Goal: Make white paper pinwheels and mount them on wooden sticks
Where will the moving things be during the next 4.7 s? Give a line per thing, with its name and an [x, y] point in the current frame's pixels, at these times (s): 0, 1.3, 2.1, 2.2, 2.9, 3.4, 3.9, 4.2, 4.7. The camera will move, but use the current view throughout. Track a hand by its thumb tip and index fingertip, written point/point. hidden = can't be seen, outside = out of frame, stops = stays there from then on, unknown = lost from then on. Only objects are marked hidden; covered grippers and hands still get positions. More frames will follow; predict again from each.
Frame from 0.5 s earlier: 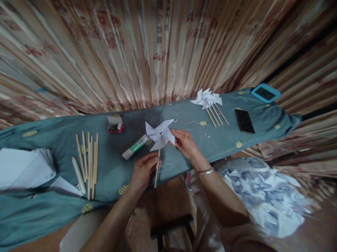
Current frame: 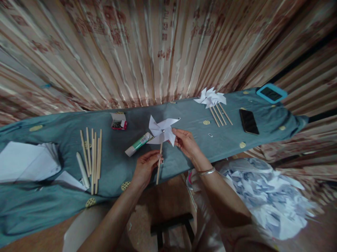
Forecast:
right hand: [172, 130]/[171, 135] [167, 133]/[170, 138] [163, 137]/[166, 139] [163, 137]/[167, 139] [167, 133]/[165, 139] [174, 128]/[174, 132] [173, 130]/[173, 134] [171, 131]/[171, 135] [169, 134]/[171, 137]

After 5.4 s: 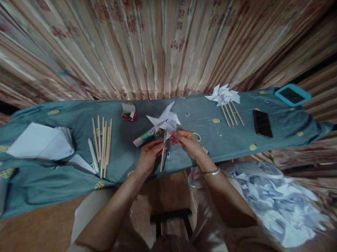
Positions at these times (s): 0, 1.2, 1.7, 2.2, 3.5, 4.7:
white paper pinwheel on a wooden stick: [166, 125] [209, 100] [213, 98] stops
left hand: [167, 143]/[164, 142] [163, 144]/[161, 141] [163, 142]/[161, 140] [163, 146]/[161, 145] [53, 132]/[51, 129] [49, 148]/[50, 147]
right hand: [172, 132]/[171, 139] [212, 122]/[213, 124] [217, 115]/[219, 115] [214, 115]/[217, 117] [161, 149]/[160, 148] [91, 195]/[81, 187]

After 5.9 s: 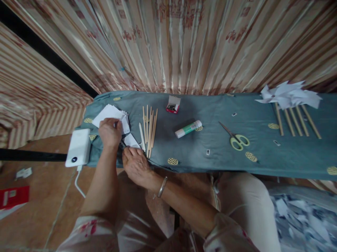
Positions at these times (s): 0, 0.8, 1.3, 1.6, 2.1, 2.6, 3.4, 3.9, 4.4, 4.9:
white paper square with creases: [110, 114] [168, 112] [206, 138] [208, 143] [216, 140] [212, 149] [210, 148] [206, 143] stops
left hand: [119, 123]/[119, 121] [169, 122]/[170, 122] [209, 154]/[211, 152] [210, 158]/[214, 155] [204, 137]/[203, 137] [206, 141]/[200, 134] [205, 151]/[204, 135] [200, 146]/[204, 140] [203, 161]/[212, 151] [203, 162]/[210, 150]
right hand: [126, 158]/[124, 155] [191, 138]/[190, 126] [224, 143]/[219, 131] [225, 147]/[216, 139] [238, 138]/[235, 126] [227, 158]/[222, 138] [221, 153]/[217, 153] [211, 141]/[207, 139] [212, 139]/[207, 135] [212, 138]/[207, 135]

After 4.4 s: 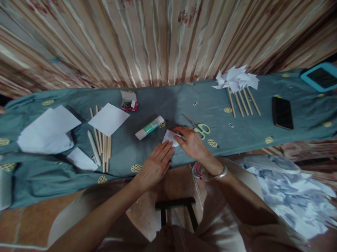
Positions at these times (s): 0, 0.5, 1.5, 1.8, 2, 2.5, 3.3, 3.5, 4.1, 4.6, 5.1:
white paper square with creases: [170, 139] [170, 139] [172, 138] [173, 139] [172, 141] [171, 138] [178, 142] [176, 145] [175, 144] [170, 148] [168, 146]
left hand: [170, 161]/[176, 149] [170, 161]/[175, 148] [171, 161]/[175, 148] [168, 162]/[171, 152] [161, 163]/[164, 156] [159, 160]/[161, 156] [162, 149]/[172, 144] [159, 149]/[168, 149] [170, 160]/[171, 157] [166, 158]/[166, 163] [173, 172]/[179, 158]
right hand: [176, 136]/[172, 132] [176, 134]/[171, 132] [174, 143]/[176, 129] [187, 138]/[189, 125] [190, 138]/[191, 126] [184, 140]/[181, 134] [190, 143]/[181, 142] [190, 146]/[181, 143] [187, 151]/[184, 152] [175, 142]/[175, 144] [174, 141]/[173, 142]

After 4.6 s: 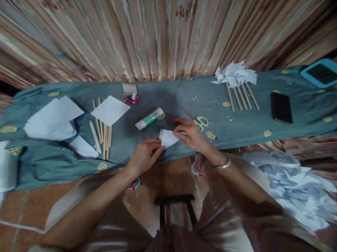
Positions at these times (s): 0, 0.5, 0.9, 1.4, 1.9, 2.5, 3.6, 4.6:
white paper square with creases: [168, 138] [166, 136] [166, 135] [166, 135] [169, 137] [169, 139] [168, 125] [146, 101]
green-handled scissors: [197, 120] [197, 120] [197, 120] [197, 120] [197, 120] [197, 120] [195, 120] [181, 134]
left hand: [163, 147]/[164, 153] [170, 161]/[176, 148] [170, 162]/[173, 144] [169, 161]/[171, 144] [167, 160]/[170, 146] [154, 162]/[157, 158] [166, 131]/[160, 137] [144, 108]/[142, 112]
right hand: [173, 132]/[173, 135] [172, 133]/[171, 134] [171, 131]/[171, 133] [171, 131]/[170, 132] [177, 135]/[179, 124] [189, 130]/[183, 127] [199, 122]/[198, 118] [184, 140]/[179, 136]

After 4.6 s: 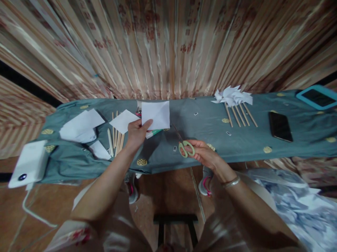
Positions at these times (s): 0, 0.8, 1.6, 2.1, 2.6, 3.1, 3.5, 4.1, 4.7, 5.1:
white paper square with creases: [156, 115] [164, 118] [166, 120] [166, 120] [167, 121] [168, 123] [170, 124] [170, 125] [171, 125] [162, 117]
green-handled scissors: [183, 143] [186, 145] [185, 145] [185, 145] [185, 146] [185, 145] [185, 145] [185, 145] [186, 146] [194, 145]
left hand: [154, 120]/[152, 123] [160, 123]/[159, 125] [162, 125]/[161, 127] [162, 125]/[160, 127] [165, 126]/[163, 129] [166, 128]/[163, 131] [166, 129]/[164, 132] [166, 129]/[164, 134] [167, 129]/[165, 133] [160, 123]/[157, 124]
right hand: [185, 148]/[181, 145] [185, 151]/[179, 145] [185, 152]/[180, 146] [185, 152]/[180, 147] [185, 152]/[180, 147] [185, 151]/[179, 147] [185, 151]/[180, 147] [185, 151]/[180, 148] [184, 151]/[180, 148] [191, 148]/[187, 147]

